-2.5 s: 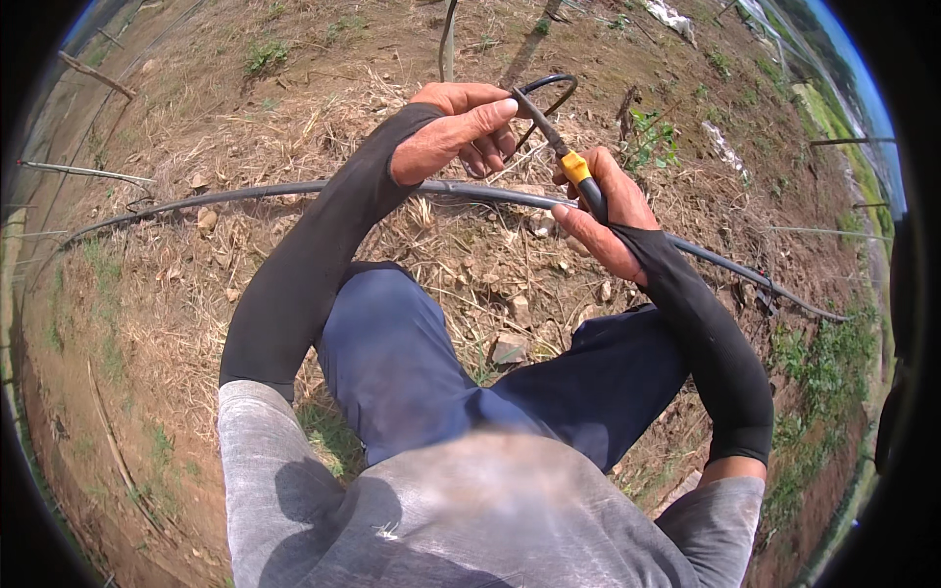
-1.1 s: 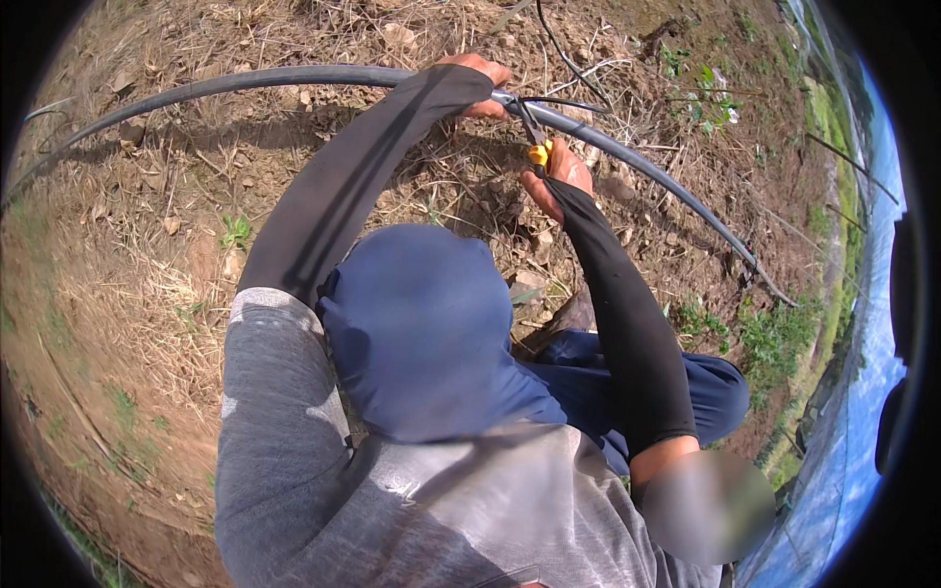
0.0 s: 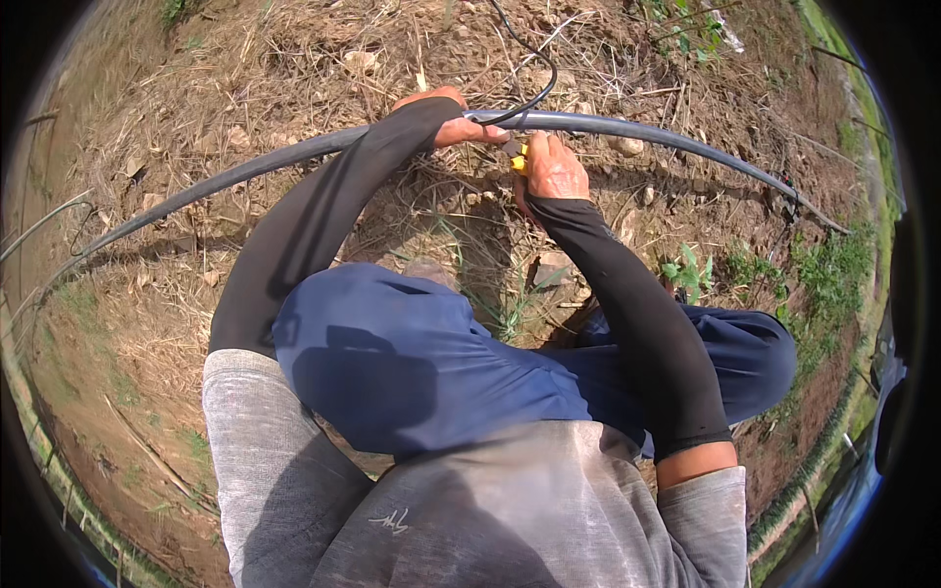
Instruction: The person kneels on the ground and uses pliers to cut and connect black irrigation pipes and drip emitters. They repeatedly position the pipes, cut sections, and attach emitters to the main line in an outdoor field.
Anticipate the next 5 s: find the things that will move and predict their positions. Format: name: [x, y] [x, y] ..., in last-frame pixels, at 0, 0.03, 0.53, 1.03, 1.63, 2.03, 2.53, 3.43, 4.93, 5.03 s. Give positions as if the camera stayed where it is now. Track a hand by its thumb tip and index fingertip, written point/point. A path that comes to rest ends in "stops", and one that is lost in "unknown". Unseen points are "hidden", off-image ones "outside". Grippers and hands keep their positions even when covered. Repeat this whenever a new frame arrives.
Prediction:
yellow-handled pliers: [519, 156] [519, 155] [516, 155] [512, 154] [500, 148] [541, 179] [725, 233] [626, 282] stops
thick black irrigation pipe: [478, 118] [478, 117] [478, 116] [476, 117] [470, 126] [469, 94] [457, 94] [431, 91] stops
left hand: [501, 138]/[448, 136] [500, 138]/[449, 137] [500, 132]/[461, 128] [500, 134]/[455, 134] [469, 142]/[466, 118] [474, 108]/[461, 89] [443, 107]/[438, 81] [441, 58]/[438, 33] [432, 77]/[425, 55] [438, 79]/[430, 54]
right hand: [528, 170]/[536, 147] [528, 170]/[535, 148] [527, 173]/[533, 145] [526, 163]/[532, 148] [521, 156]/[528, 123] [557, 179]/[559, 151] [726, 252]/[722, 227] [670, 298]/[672, 293] [679, 308]/[683, 305] [679, 307]/[684, 304]

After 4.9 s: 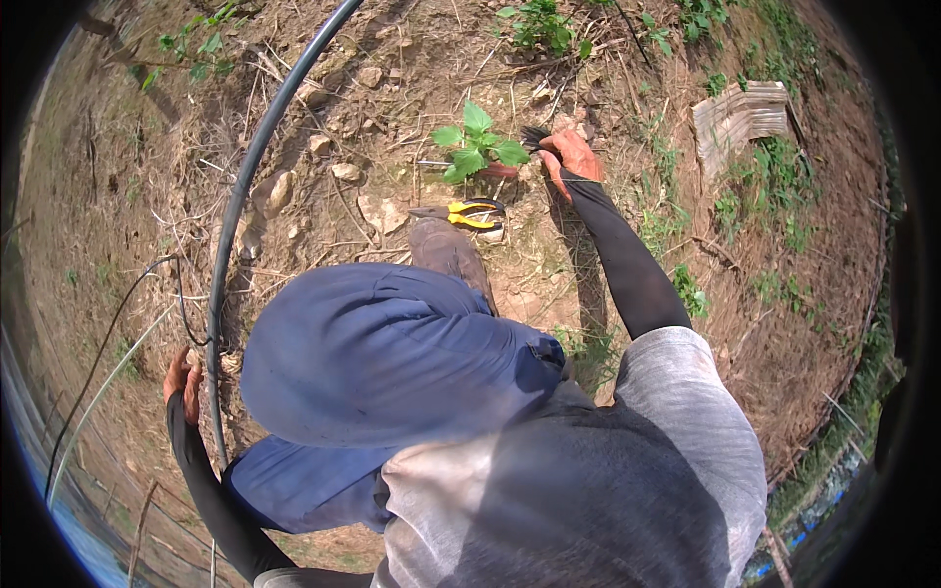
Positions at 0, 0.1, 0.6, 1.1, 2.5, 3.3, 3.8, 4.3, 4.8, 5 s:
small black tie: hidden hidden hidden hidden [524, 125] [526, 106] [379, 38] [100, 442] hidden hidden
left hand: [195, 365]/[186, 348] [196, 363]/[186, 344] [198, 364]/[186, 345] [199, 363]/[189, 346] [196, 364]/[187, 347] [197, 365]/[187, 346] [170, 329]/[176, 300] [123, 441]/[115, 418] unknown
right hand: [547, 154]/[548, 145] [546, 151]/[548, 143] [549, 139]/[553, 130] [547, 124]/[548, 114] [531, 124]/[526, 120] [531, 107]/[526, 101] [393, 32]/[383, 20] [100, 430]/[93, 435] unknown

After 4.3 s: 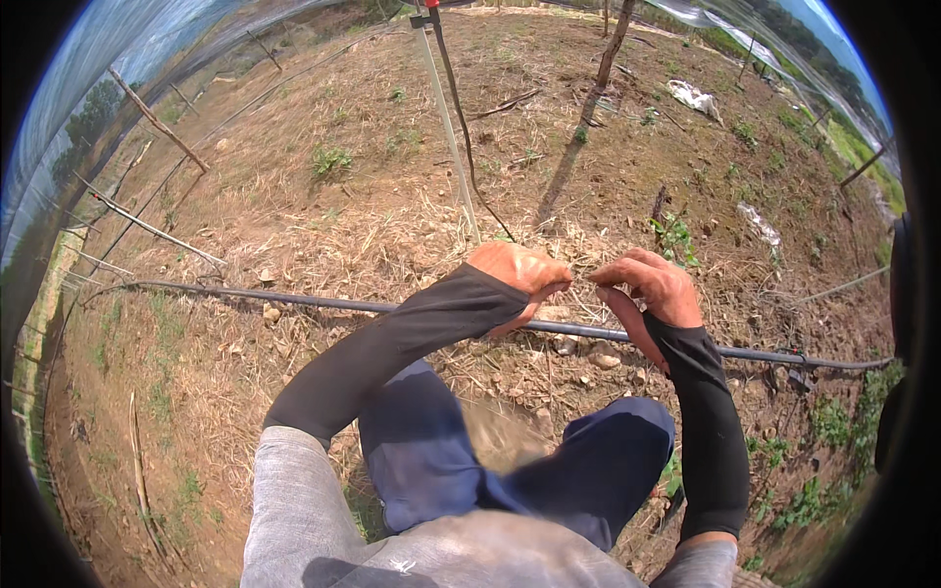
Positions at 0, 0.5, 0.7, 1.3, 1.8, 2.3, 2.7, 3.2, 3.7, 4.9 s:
thin black sprinkler tube: [466, 140] [466, 140] [466, 140] [459, 139] [455, 147] [451, 151] [454, 151] [454, 151] [456, 168] [449, 154]
small black tie: [582, 276] [516, 83] [464, 90] [453, 91] [446, 102] [446, 108] [447, 104] [448, 106] [448, 116] [448, 94]
left hand: [554, 289]/[563, 281] [413, 99]/[411, 81] [433, 87]/[434, 59] [432, 98]/[439, 93] [450, 85]/[452, 98] [445, 106]/[443, 103] [428, 108]/[433, 98] [431, 94]/[432, 96] [451, 81]/[436, 77] [429, 91]/[427, 79]
right hand: [609, 293]/[606, 283] [535, 101]/[536, 88] [479, 104]/[484, 90] [455, 93]/[463, 91] [440, 109]/[453, 96] [460, 112]/[454, 93] [479, 105]/[461, 95] [470, 108]/[467, 98] [447, 119]/[446, 116] [463, 93]/[465, 91]

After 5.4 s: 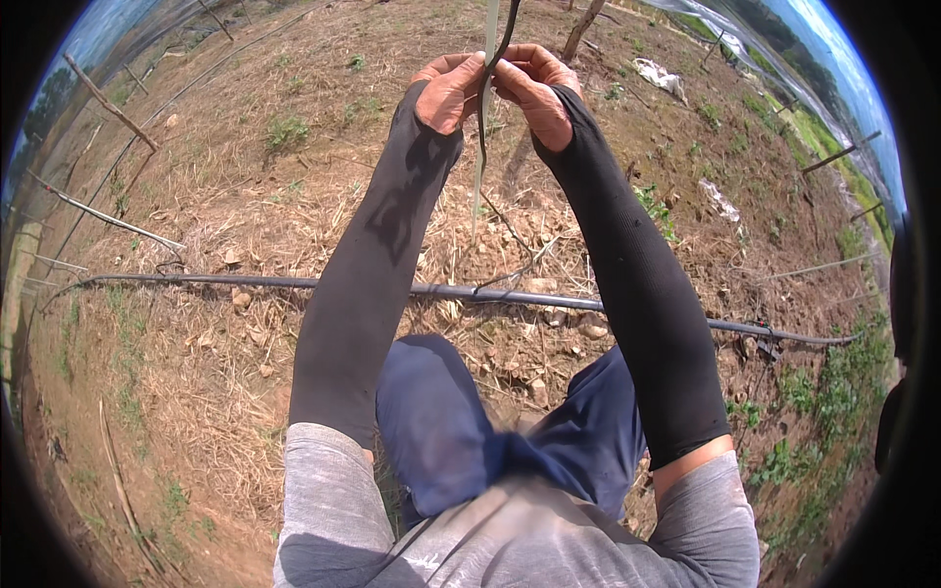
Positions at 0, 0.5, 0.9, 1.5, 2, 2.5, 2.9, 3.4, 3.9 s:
thin black sprinkler tube: [482, 125] [501, 101] [522, 60] [516, 44] [514, 45] [514, 50] [518, 50] [532, 43] [532, 42]
small black tie: [490, 68] [513, 66] hidden hidden hidden hidden hidden hidden hidden
left hand: [476, 58]/[477, 56] [502, 50]/[510, 63] [514, 72]/[501, 68] [505, 65]/[494, 57] [504, 68]/[496, 66] [507, 68]/[498, 69] [510, 69]/[502, 66] [521, 63]/[510, 60] [518, 62]/[511, 60]
right hand: [499, 63]/[494, 54] [520, 63]/[511, 65] [532, 58]/[531, 68] [529, 61]/[522, 46] [530, 62]/[518, 53] [517, 58]/[510, 61] [537, 62]/[525, 53] [537, 54]/[536, 59] [548, 59]/[543, 44]

